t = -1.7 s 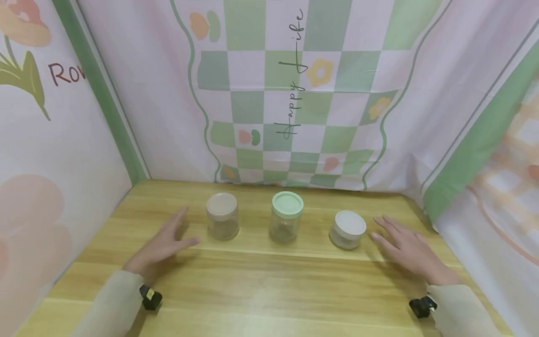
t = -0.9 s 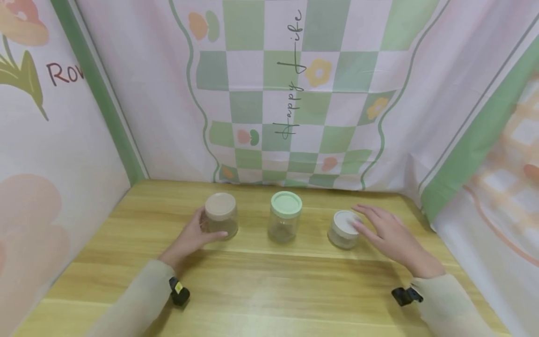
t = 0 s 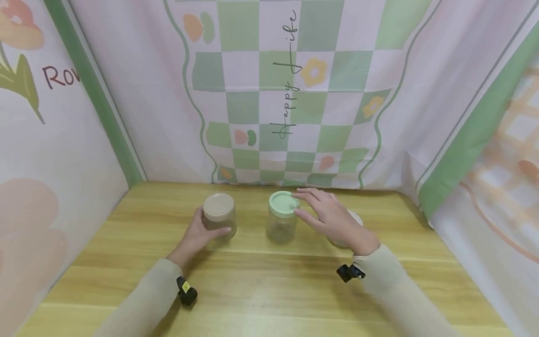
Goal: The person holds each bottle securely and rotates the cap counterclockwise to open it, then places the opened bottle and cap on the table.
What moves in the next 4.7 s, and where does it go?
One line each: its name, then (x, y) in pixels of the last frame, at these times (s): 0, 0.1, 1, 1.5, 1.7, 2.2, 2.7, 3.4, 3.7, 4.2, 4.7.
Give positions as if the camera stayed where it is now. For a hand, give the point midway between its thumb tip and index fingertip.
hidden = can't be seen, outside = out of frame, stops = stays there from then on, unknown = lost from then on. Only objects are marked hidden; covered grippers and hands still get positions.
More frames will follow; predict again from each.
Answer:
right hand: (305, 203) (298, 203) (239, 205) (226, 204) (225, 205) (223, 205) (224, 203) stops

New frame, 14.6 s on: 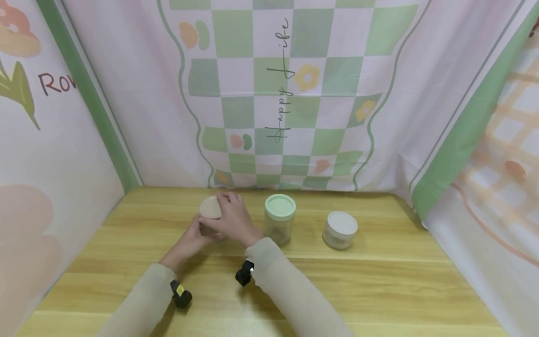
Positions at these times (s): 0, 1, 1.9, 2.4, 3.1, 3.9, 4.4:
beige jar lid: (213, 209) (212, 203) (217, 223) (219, 239) (217, 265) (212, 272) (210, 271)
right hand: (219, 205) (217, 202) (224, 219) (228, 237) (231, 257) (226, 270) (226, 271)

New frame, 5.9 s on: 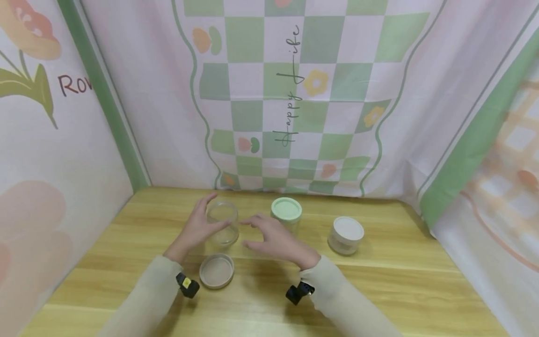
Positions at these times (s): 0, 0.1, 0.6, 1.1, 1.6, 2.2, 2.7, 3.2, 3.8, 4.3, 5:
left hand: (236, 206) (238, 205) (261, 209) (284, 219) (292, 221) (296, 221) stops
right hand: (253, 233) (256, 228) (278, 209) (295, 208) (298, 207) (295, 205) (292, 206) (292, 206) (294, 206) (296, 208) (291, 200)

